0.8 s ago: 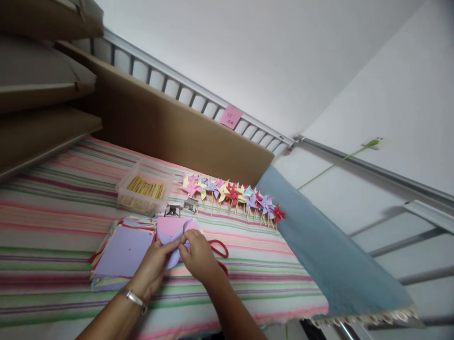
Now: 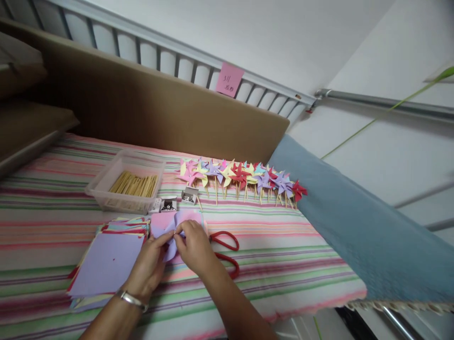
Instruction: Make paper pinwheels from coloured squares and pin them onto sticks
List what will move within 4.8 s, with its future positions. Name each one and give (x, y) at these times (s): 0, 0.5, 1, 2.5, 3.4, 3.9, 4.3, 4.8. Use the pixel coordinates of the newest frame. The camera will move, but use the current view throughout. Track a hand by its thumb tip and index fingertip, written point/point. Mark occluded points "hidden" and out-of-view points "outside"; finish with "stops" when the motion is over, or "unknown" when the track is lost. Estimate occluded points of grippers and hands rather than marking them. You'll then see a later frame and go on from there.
right hand: (178, 235)/(176, 235) (183, 237)/(181, 239) (184, 238)/(180, 240) (179, 238)/(176, 238) (180, 241)/(178, 242) (180, 239)/(178, 241) (181, 240)/(180, 241) (183, 236)/(187, 238)

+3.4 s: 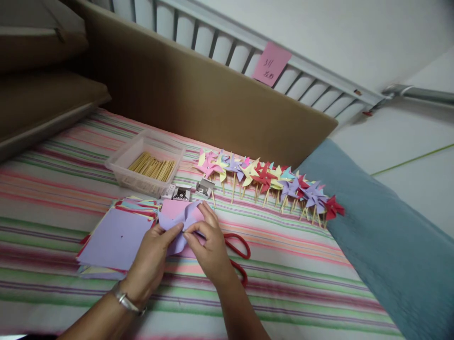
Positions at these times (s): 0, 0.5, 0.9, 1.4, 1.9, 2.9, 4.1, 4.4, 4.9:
left hand: (186, 221)/(188, 216) (187, 223)/(189, 217) (188, 224)/(191, 218) (192, 228)/(193, 223) stops
right hand: (188, 234)/(185, 235) (188, 232)/(186, 233) (189, 234)/(188, 235) (192, 230)/(196, 234) stops

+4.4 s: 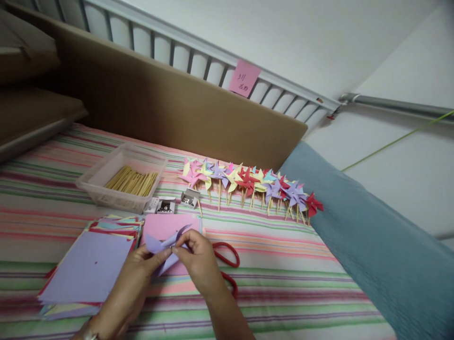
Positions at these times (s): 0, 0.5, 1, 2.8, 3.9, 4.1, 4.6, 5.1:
folded lavender paper pinwheel: (170, 248) (170, 248) (166, 245) (77, 231) (164, 260) (163, 262) stops
thin wooden stick: hidden hidden hidden (144, 179) (175, 248) (174, 250) stops
left hand: (174, 245)/(176, 238) (175, 246)/(177, 240) (170, 244)/(171, 240) (77, 230)/(86, 227) (159, 254)/(166, 253) (156, 255)/(162, 255) (155, 254)/(161, 254) (154, 255)/(158, 255)
right hand: (175, 248)/(179, 247) (176, 248)/(178, 247) (176, 245)/(178, 243) (140, 181)/(136, 186) (174, 249)/(174, 253) (171, 252)/(173, 255) (169, 251)/(172, 255) (166, 251)/(170, 255)

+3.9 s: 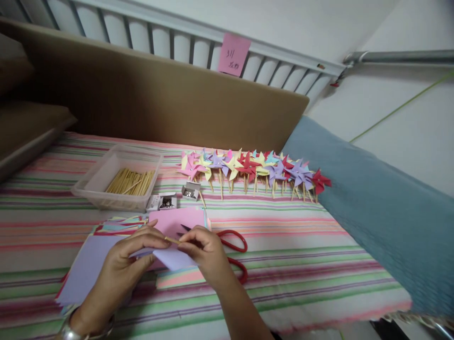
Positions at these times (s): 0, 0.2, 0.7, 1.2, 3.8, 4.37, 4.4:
folded lavender paper pinwheel: (167, 255) (167, 258) (165, 259) (164, 259) (214, 166) (198, 168) (198, 168)
thin wooden stick: (177, 243) (176, 245) (174, 246) (173, 246) (215, 196) (205, 193) (204, 193)
left hand: (161, 250)/(168, 248) (159, 251)/(165, 251) (157, 251)/(163, 250) (157, 251)/(161, 251) (148, 228)/(151, 216) (144, 231)/(147, 219) (145, 231)/(147, 219)
right hand: (176, 244)/(177, 247) (174, 247)/(176, 249) (172, 246)/(175, 250) (168, 247)/(173, 250) (215, 204)/(214, 208) (204, 196)/(206, 195) (204, 197)/(205, 195)

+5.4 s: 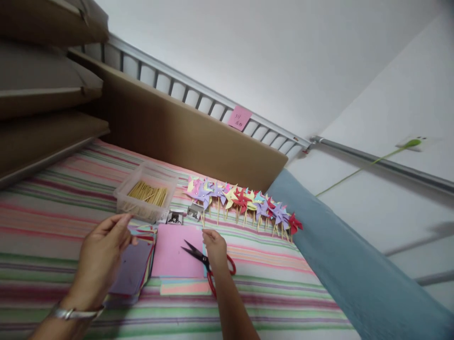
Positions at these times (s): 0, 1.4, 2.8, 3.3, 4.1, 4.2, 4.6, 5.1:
lavender paper square: (132, 267) (127, 269) (128, 270) (128, 271) (173, 239) (172, 241) (159, 223) (161, 217)
right hand: (204, 232)/(202, 231) (155, 250)/(151, 243) (155, 253)/(149, 245) (144, 259)/(145, 256) (190, 240)/(190, 245) (191, 240)/(190, 245) (215, 261)/(208, 248) (219, 280)/(210, 255)

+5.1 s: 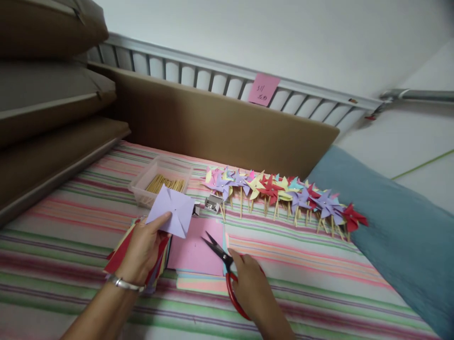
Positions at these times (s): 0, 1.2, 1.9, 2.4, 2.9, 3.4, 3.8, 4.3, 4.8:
lavender paper square: (173, 210) (167, 204) (172, 207) (172, 208) (172, 208) (161, 202) (199, 245) (200, 234) (164, 214)
red-handled scissors: (228, 262) (191, 268) (193, 265) (194, 264) (192, 263) (206, 255) (233, 236) (233, 237) (199, 264)
left hand: (171, 214)/(168, 208) (166, 206)/(166, 200) (171, 208)/(173, 203) (171, 209)/(173, 205) (170, 208)/(173, 204) (160, 204)/(161, 195) (199, 239)/(199, 230) (203, 232)/(203, 227) (167, 213)/(168, 210)
right hand: (241, 279)/(230, 250) (183, 276)/(181, 278) (179, 276)/(182, 273) (183, 274)/(182, 273) (180, 273)/(182, 274) (194, 263)/(195, 253) (218, 246)/(222, 229) (217, 244)/(220, 231) (192, 280)/(189, 270)

